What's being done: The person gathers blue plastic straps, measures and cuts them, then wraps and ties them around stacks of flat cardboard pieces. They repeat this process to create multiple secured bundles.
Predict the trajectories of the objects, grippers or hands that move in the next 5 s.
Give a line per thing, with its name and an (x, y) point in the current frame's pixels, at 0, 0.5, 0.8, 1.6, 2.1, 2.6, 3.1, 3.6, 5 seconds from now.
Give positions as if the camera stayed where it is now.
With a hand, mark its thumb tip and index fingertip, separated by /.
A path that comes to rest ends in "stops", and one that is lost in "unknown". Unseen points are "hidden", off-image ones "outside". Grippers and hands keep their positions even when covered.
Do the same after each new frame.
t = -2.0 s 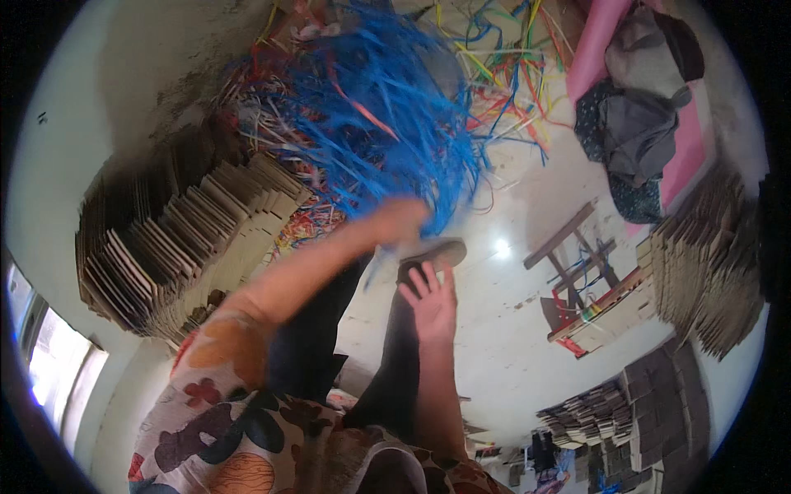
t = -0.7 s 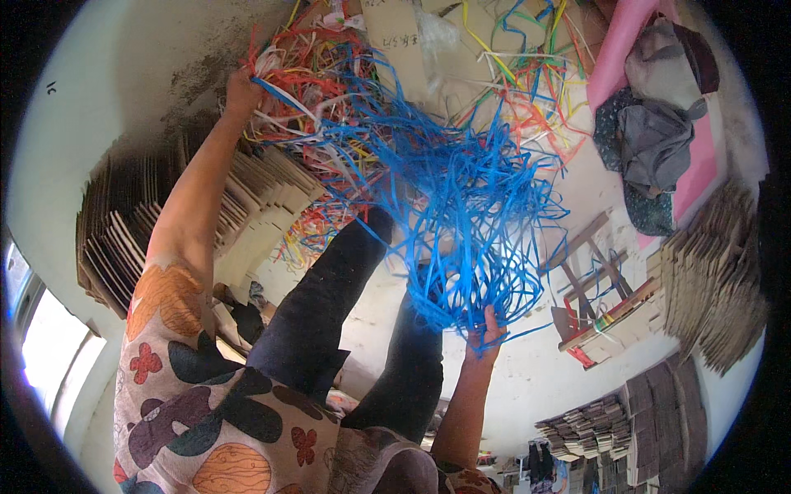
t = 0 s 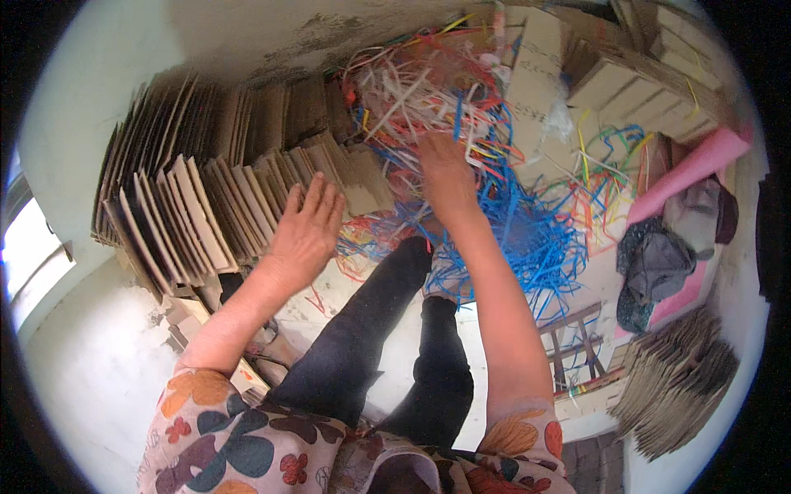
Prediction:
tangle of blue plastic straps: (519, 241) (519, 241) (519, 241) (519, 241) (519, 241) (519, 241) (527, 217) (479, 322) (458, 380)
tangle of red and white straps: (414, 99) (413, 96) (407, 112) (446, 197) (437, 167) (437, 167) (409, 146) (430, 155) hidden
white plastic strap: hidden hidden hidden hidden hidden hidden hidden (447, 337) (489, 407)
left hand: (323, 239)/(332, 194) (321, 233)/(317, 190) (323, 224)/(318, 186) (319, 211)/(315, 181) (331, 213)/(332, 182) (463, 230)/(488, 217) (512, 245)/(503, 220) (468, 270)/(504, 238) (494, 467)/(508, 458)
right hand: (429, 167)/(422, 135) (378, 142)/(384, 120) (435, 99)/(442, 80) (544, 257)/(543, 237) (532, 317)/(526, 314) (512, 271)/(504, 280) (525, 205)/(514, 194) (475, 390)/(474, 386) (441, 473)/(442, 471)

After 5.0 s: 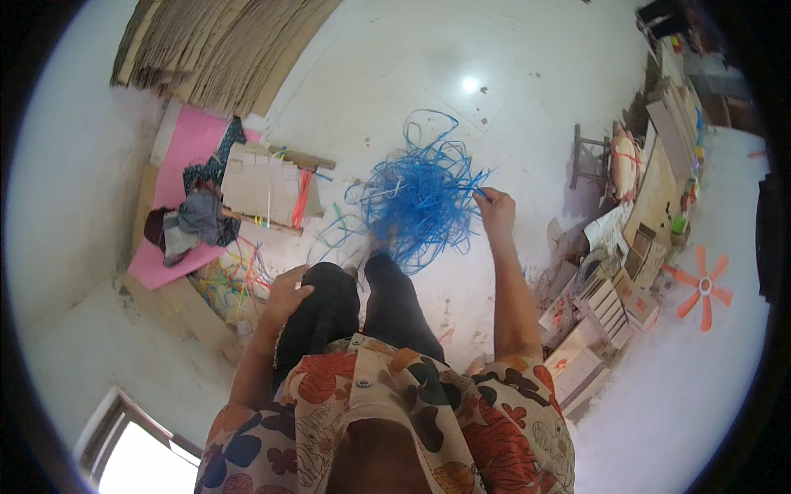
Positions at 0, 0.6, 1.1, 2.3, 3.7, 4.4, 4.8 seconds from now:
single blue plastic strap: hidden (386, 229) (380, 97) (467, 194) (390, 133) (509, 132) (509, 132)
scissors: hidden hidden hidden hidden (447, 440) (497, 337) (515, 263)
white plastic strap: (386, 193) (386, 193) (386, 193) (386, 193) (386, 193) (384, 175) (267, 200)
left hand: (312, 290)/(308, 266) (405, 249)/(417, 248) (403, 125)/(384, 127) (498, 319)/(493, 320) (447, 334)/(452, 330) (408, 168)/(402, 169) (256, 222)/(263, 223)
right hand: (477, 197)/(482, 190) (475, 326)/(479, 326) (460, 371)/(470, 364) (421, 477)/(420, 474) (455, 449)/(453, 444) (510, 330)/(507, 331) (510, 256)/(504, 262)

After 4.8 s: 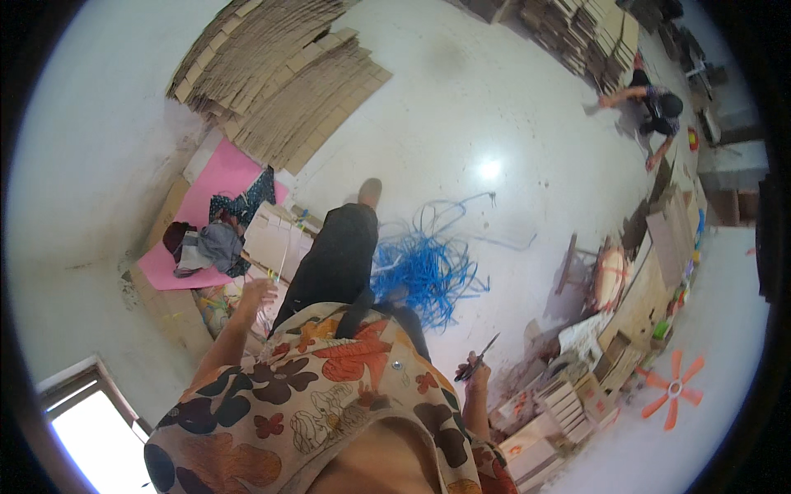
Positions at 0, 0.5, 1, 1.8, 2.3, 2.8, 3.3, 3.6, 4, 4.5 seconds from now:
single blue plastic strap: (501, 243) (501, 243) (501, 243) (501, 243) (501, 243) (501, 243) (476, 244) (477, 231) (473, 225) (482, 311)
single blue plastic strap: (467, 201) (467, 201) (467, 201) (467, 201) (467, 201) (467, 201) (467, 201) (467, 201) (461, 213) (460, 284)
scissors: (476, 361) (419, 323) (357, 279) (380, 251) (391, 239) (379, 297) hidden hidden hidden hidden
left hand: (271, 281)/(275, 282) (308, 160)/(312, 158) (281, 146)/(284, 143) (304, 135)/(312, 131) (304, 153)/(313, 146) (305, 154)/(310, 147) (303, 151)/(306, 142) (305, 149)/(307, 140) (304, 151)/(309, 142) (310, 157)/(319, 146)
right hand: (473, 355)/(467, 359) (406, 324)/(396, 332) (351, 270)/(349, 282) (350, 286)/(353, 297) (382, 239)/(389, 243) (373, 298)/(372, 299) (451, 256)/(455, 259) (461, 242)/(463, 241) (446, 232)/(446, 238) (513, 310)/(510, 305)

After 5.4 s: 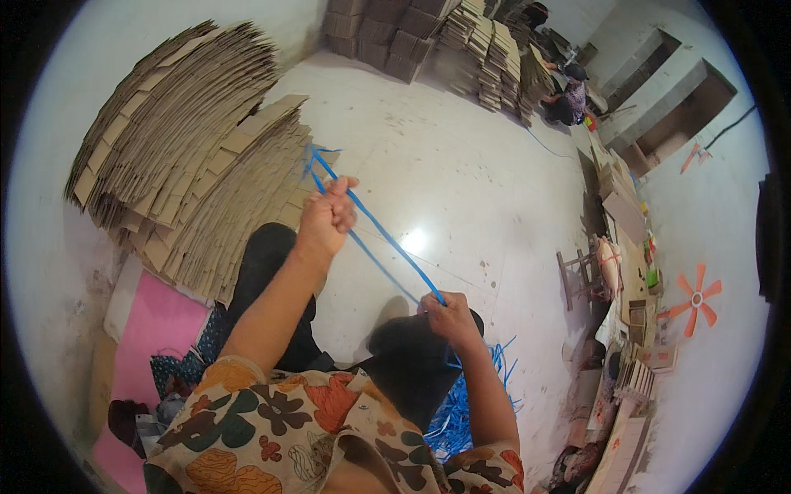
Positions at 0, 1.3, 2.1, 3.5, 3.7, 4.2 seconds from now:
single blue plastic strap: (383, 235) (387, 203) (421, 256) (381, 255) (384, 257) (379, 250)
single blue plastic strap: (377, 263) (376, 227) (408, 271) (368, 288) (362, 283) (362, 283)
left hand: (346, 182)/(351, 186) (267, 122)/(275, 122) (302, 154)/(304, 162) (300, 246)/(288, 228) (304, 247)/(312, 232) (318, 273)/(327, 267)
right hand: (427, 298)/(423, 310) (505, 296)/(506, 302) (566, 358)/(572, 363) (486, 296)/(488, 285) (436, 288)/(432, 283) (436, 273)/(433, 264)

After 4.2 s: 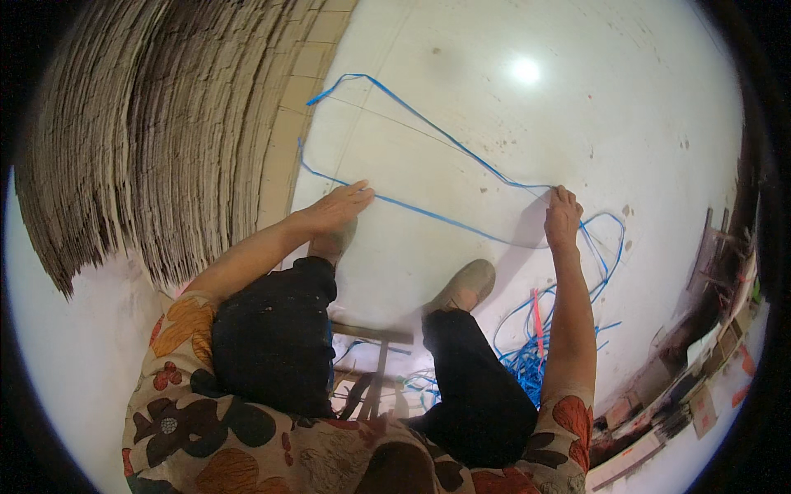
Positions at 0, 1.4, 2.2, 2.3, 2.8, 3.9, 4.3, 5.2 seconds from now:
stack of flat cardboard pieces: (216, 130) (216, 130) (216, 130) (216, 130) (216, 130) (216, 130) (212, 150) (230, 145)
left hand: (353, 209)/(369, 195) (172, 189)/(143, 162) (159, 171)/(147, 144) (151, 172)/(145, 147) (141, 177)/(137, 153) (136, 174)/(134, 151) (140, 173)/(142, 152) (130, 170)/(142, 161)
right hand: (554, 210)/(553, 192) (305, 242)/(310, 232) (286, 170)/(287, 159) (278, 166)/(281, 154) (257, 157)/(269, 148) (265, 149)/(279, 141) (265, 136)/(275, 126) (289, 149)/(297, 134)

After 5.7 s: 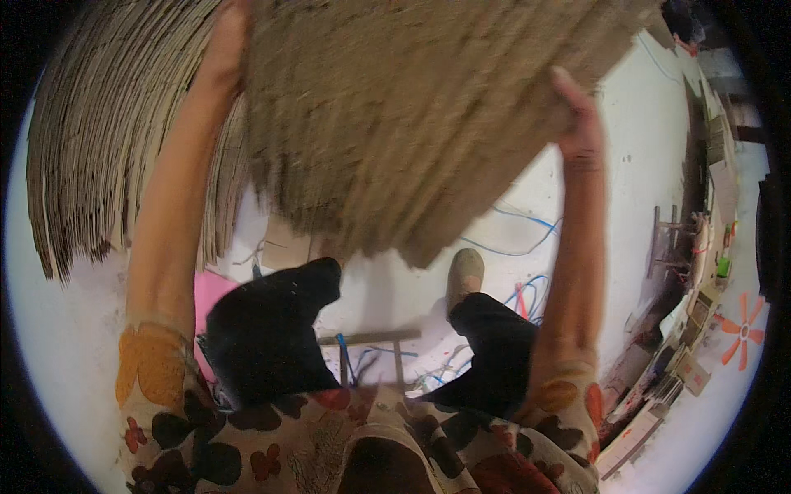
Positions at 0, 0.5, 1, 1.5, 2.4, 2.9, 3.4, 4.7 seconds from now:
stack of flat cardboard pieces: (408, 111) (462, 200) (466, 200) (463, 206) (614, 124) (571, 131) (583, 133) (460, 206)
left hand: (226, 2)/outside (396, 159)/(399, 165) (432, 200)/(411, 162) (402, 160)/(408, 174) unknown
right hand: (545, 70)/(534, 54) (513, 222)/(516, 220) (502, 223)/(512, 206) (521, 217)/(500, 209) (736, 142)/(726, 112) (648, 161)/(634, 141) (677, 167)/(673, 145) (509, 216)/(490, 221)

